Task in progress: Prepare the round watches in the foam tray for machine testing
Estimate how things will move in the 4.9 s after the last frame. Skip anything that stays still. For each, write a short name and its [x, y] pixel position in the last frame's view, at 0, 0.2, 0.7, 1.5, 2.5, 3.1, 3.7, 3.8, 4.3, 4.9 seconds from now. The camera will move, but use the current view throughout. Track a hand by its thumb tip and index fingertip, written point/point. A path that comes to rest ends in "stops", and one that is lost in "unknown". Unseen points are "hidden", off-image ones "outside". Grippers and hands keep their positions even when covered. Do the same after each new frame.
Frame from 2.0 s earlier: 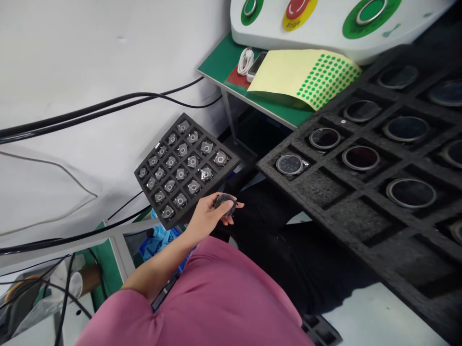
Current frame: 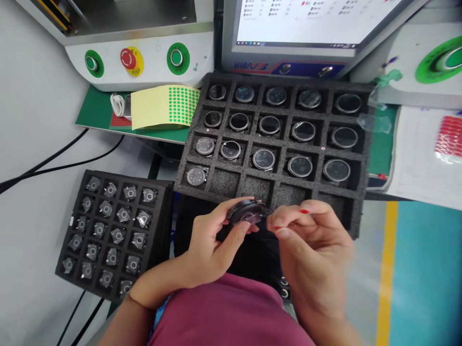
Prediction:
black round watch: [247, 211] [249, 211] [246, 210] [238, 208] [256, 199] [267, 197] [287, 241] [287, 241] [282, 236] [286, 212]
clear protective film: hidden hidden [259, 221] [273, 215] [379, 156] [368, 155] stops
small red sticker: [277, 228] [276, 229] [269, 230] hidden hidden hidden hidden hidden hidden [293, 230]
small red sticker: [304, 211] [302, 212] [298, 212] hidden [447, 137] [450, 164] [380, 204] [384, 204] [361, 219] [340, 226]
left hand: [246, 224]/[256, 202] [248, 226]/[257, 203] [250, 221]/[255, 201] [243, 215]/[246, 201] [260, 190]/[261, 196] [272, 194]/[277, 196] [294, 256]/[320, 240] [289, 253]/[317, 238] [280, 246]/[307, 231] [270, 218]/[295, 195]
right hand: [272, 225]/[300, 210] [269, 226]/[300, 209] [259, 229]/[296, 212] [252, 236]/[305, 216] [391, 153]/[438, 144] [384, 180]/[443, 171] [305, 216]/[382, 207] [304, 216]/[383, 206] [303, 219]/[364, 220] [288, 229]/[337, 227]

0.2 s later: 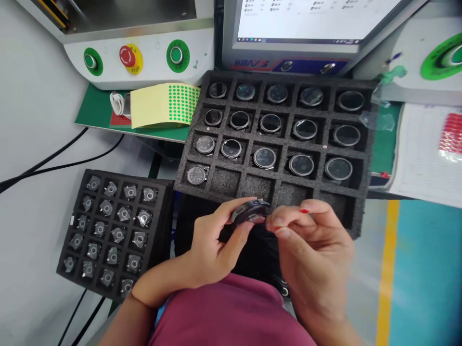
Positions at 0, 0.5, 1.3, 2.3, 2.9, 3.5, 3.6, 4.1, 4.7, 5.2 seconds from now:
black round watch: [250, 210] [247, 209] [239, 207] [257, 198] [269, 196] [288, 241] [289, 240] [284, 236] [287, 211] [291, 213]
clear protective film: hidden [260, 221] [274, 215] [382, 154] [371, 153] stops
small red sticker: [277, 228] [270, 229] hidden hidden hidden hidden hidden hidden [295, 229] [282, 232]
small red sticker: [304, 211] [300, 211] hidden [452, 135] [456, 162] [384, 203] [388, 203] [365, 218] [343, 226] hidden
left hand: [249, 225]/[258, 202] [251, 220]/[256, 200] [244, 214]/[247, 200] [262, 189]/[262, 195] [274, 193]/[279, 195] [296, 256]/[322, 240] [290, 253]/[320, 238] [282, 245]/[309, 230] [272, 218]/[297, 194] [277, 229]/[300, 195]
right hand: [270, 225]/[302, 208] [260, 229]/[298, 211] [253, 235]/[307, 216] [395, 152]/[443, 142] [388, 179]/[449, 169] [307, 215]/[386, 206] [306, 216]/[388, 205] [305, 218]/[368, 219] [290, 228]/[340, 226] [281, 230]/[331, 231]

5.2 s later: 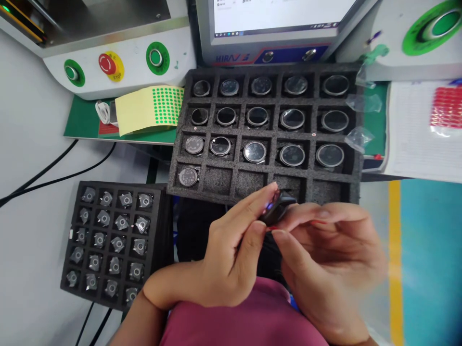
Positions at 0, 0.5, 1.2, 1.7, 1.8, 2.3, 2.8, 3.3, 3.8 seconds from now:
black round watch: [277, 209] [278, 210] [276, 206] [284, 213] [289, 215] [298, 229] [283, 225] [275, 223] [283, 226]
small red sticker: [269, 229] [271, 226] [268, 218] [279, 214] [284, 217] [285, 222] [286, 227] [286, 233] hidden
small red sticker: hidden hidden [316, 195] [309, 193] [315, 199] [337, 229] [327, 227] [342, 239] [333, 243]
left hand: [265, 227]/[284, 189] [264, 231]/[286, 189] [275, 231]/[289, 188] [284, 228]/[283, 219] [286, 230]/[286, 223] [276, 237]/[290, 224] [272, 234]/[286, 220] [270, 234]/[284, 223] [268, 243]/[292, 224]
right hand: [270, 227]/[316, 224] [270, 225]/[314, 223] [265, 218]/[315, 202] [283, 224]/[313, 195] [285, 227]/[315, 200] [282, 230]/[334, 230] [283, 227]/[327, 230] [292, 238]/[337, 241] [280, 238]/[327, 244]

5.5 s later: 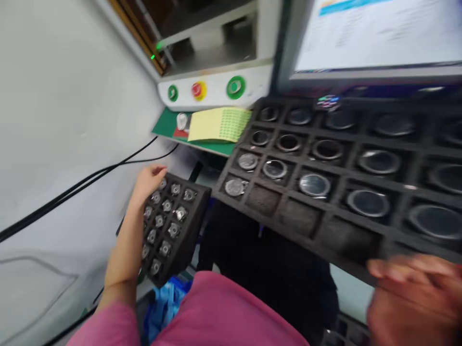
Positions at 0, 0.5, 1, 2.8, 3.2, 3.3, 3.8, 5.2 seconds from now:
silver round watch: [189, 195] [189, 195] [189, 195] [188, 195] [189, 193] [189, 191] [189, 191] [306, 288]
clear protective film: hidden hidden hidden hidden [461, 254] outside outside outside
small red sticker: hidden hidden [329, 225] hidden [437, 265] [412, 255] hidden hidden
left hand: [166, 170]/[167, 169] [189, 196]/[192, 190] [184, 190]/[184, 192] [184, 196]/[185, 194] [188, 196]/[192, 191] [190, 193]/[191, 188] [189, 194]/[190, 189] [305, 295]/[317, 288]

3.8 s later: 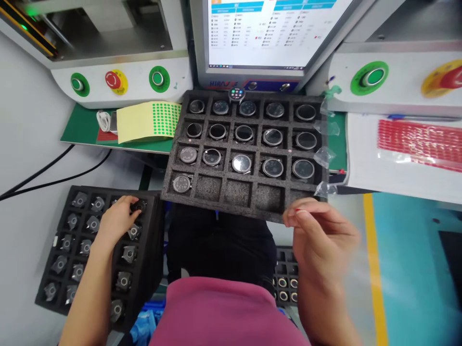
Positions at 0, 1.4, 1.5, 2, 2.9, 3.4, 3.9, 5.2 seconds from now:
silver round watch: [138, 206] [255, 259] [254, 253] [252, 252] [238, 215] [235, 214] [235, 213] [255, 206]
small red sticker: hidden hidden hidden hidden [247, 237] [233, 231] hidden [254, 206]
left hand: [138, 209]/[139, 203] [255, 266]/[261, 256] [257, 264]/[260, 250] [254, 261]/[260, 251] [229, 206]/[249, 186] [229, 203]/[250, 194] [227, 204]/[250, 193] [249, 223]/[256, 205]
right hand: [291, 208]/[296, 215] [255, 219]/[266, 218] [252, 219]/[258, 226] [251, 219]/[254, 226] [246, 235]/[246, 240] [234, 231]/[236, 237] [234, 227]/[235, 236] [259, 209]/[252, 203]

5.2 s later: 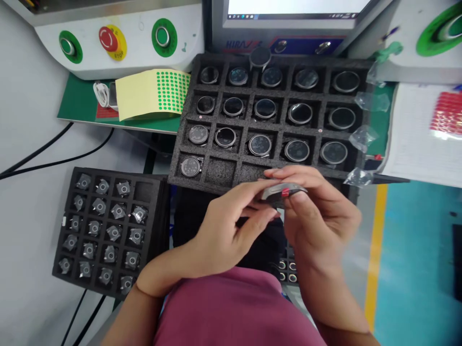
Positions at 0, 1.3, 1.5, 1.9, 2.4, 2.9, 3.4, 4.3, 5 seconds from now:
silver round watch: [282, 192] [318, 237] [311, 223] [311, 217] [323, 227] [310, 214] [313, 218] [296, 65] hidden
small red sticker: [285, 192] hidden hidden [315, 217] [314, 216] [313, 215] hidden hidden hidden
left hand: [279, 212]/[286, 191] [293, 238]/[316, 218] [288, 227]/[306, 211] [288, 228]/[302, 213] [297, 232]/[316, 209] [286, 220]/[311, 201] [310, 202]/[280, 193] [254, 64]/[268, 41] unknown
right hand: [291, 195]/[285, 187] [339, 229]/[327, 242] [326, 219]/[317, 226] [322, 224]/[324, 215] [335, 226]/[329, 224] [315, 218]/[315, 206] [372, 236]/[301, 185] [296, 57]/[295, 55] unknown

